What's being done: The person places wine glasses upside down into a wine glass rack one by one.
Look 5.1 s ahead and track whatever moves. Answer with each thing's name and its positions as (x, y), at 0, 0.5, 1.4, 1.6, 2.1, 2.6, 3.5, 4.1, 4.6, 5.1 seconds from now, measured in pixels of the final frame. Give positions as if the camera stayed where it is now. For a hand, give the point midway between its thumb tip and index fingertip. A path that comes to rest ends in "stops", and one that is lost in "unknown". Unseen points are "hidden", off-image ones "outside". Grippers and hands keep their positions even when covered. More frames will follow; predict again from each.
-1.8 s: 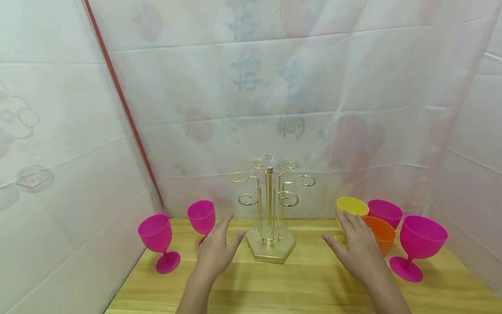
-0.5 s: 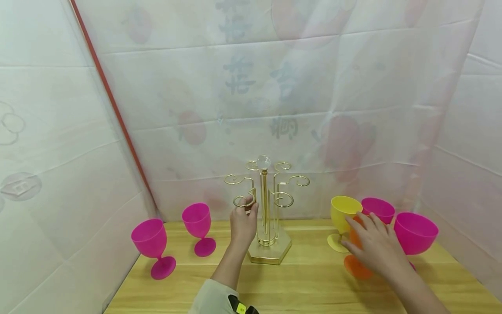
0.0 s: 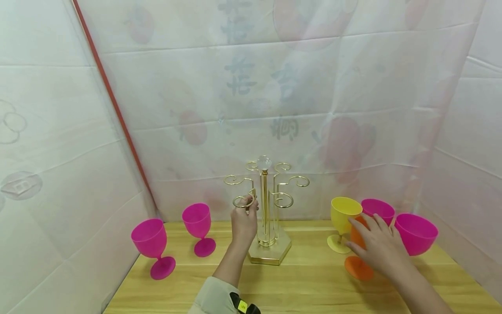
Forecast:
orange plastic wine glass: (362, 243) (364, 243) (365, 250) (365, 250) (363, 249) (355, 250) (341, 249) (330, 247) (316, 249) (308, 249)
left hand: (259, 202) (259, 202) (259, 201) (259, 201) (259, 201) (259, 202) (260, 206) (291, 229) (310, 239) (306, 236)
right hand: (353, 233) (357, 235) (358, 241) (359, 243) (358, 241) (358, 234) (358, 227) (347, 227) (332, 230) (323, 236)

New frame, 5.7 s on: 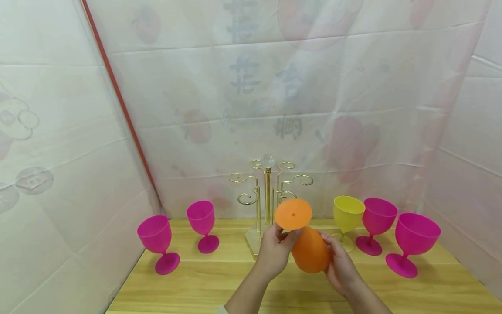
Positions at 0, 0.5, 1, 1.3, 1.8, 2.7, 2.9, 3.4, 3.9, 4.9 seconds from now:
orange plastic wine glass: (308, 245) (304, 245) (306, 244) (307, 244) (307, 242) (306, 241) (306, 240) (309, 231) (304, 218) (300, 209)
left hand: (306, 226) (307, 228) (311, 228) (310, 229) (307, 235) (308, 235) (308, 234) (310, 225) (309, 214) (305, 211)
right hand: (322, 236) (316, 234) (306, 244) (305, 244) (309, 241) (316, 228) (314, 227) (315, 217) (310, 201) (303, 191)

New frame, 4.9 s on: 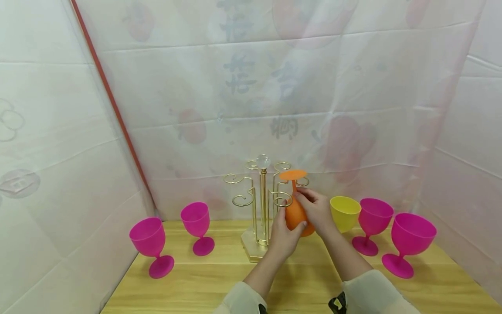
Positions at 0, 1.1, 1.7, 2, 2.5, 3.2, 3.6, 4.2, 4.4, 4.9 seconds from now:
left hand: (301, 212) (305, 214) (302, 215) (302, 215) (301, 216) (292, 218) (271, 218) (256, 219) (259, 221) (259, 223)
right hand: (299, 192) (305, 196) (302, 197) (302, 197) (302, 197) (303, 197) (306, 198) (309, 202) stops

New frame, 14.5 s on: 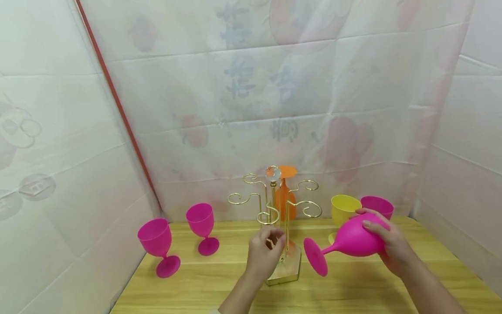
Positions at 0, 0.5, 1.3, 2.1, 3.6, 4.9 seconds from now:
pink plastic wine glass: (354, 239) (338, 245) (331, 250) (328, 250) (320, 251) (325, 250)
left hand: (290, 239) (317, 255) (325, 253) (322, 251) (321, 246) (331, 258)
right hand: (367, 218) (351, 225) (339, 231) (338, 233) (325, 249) (336, 234)

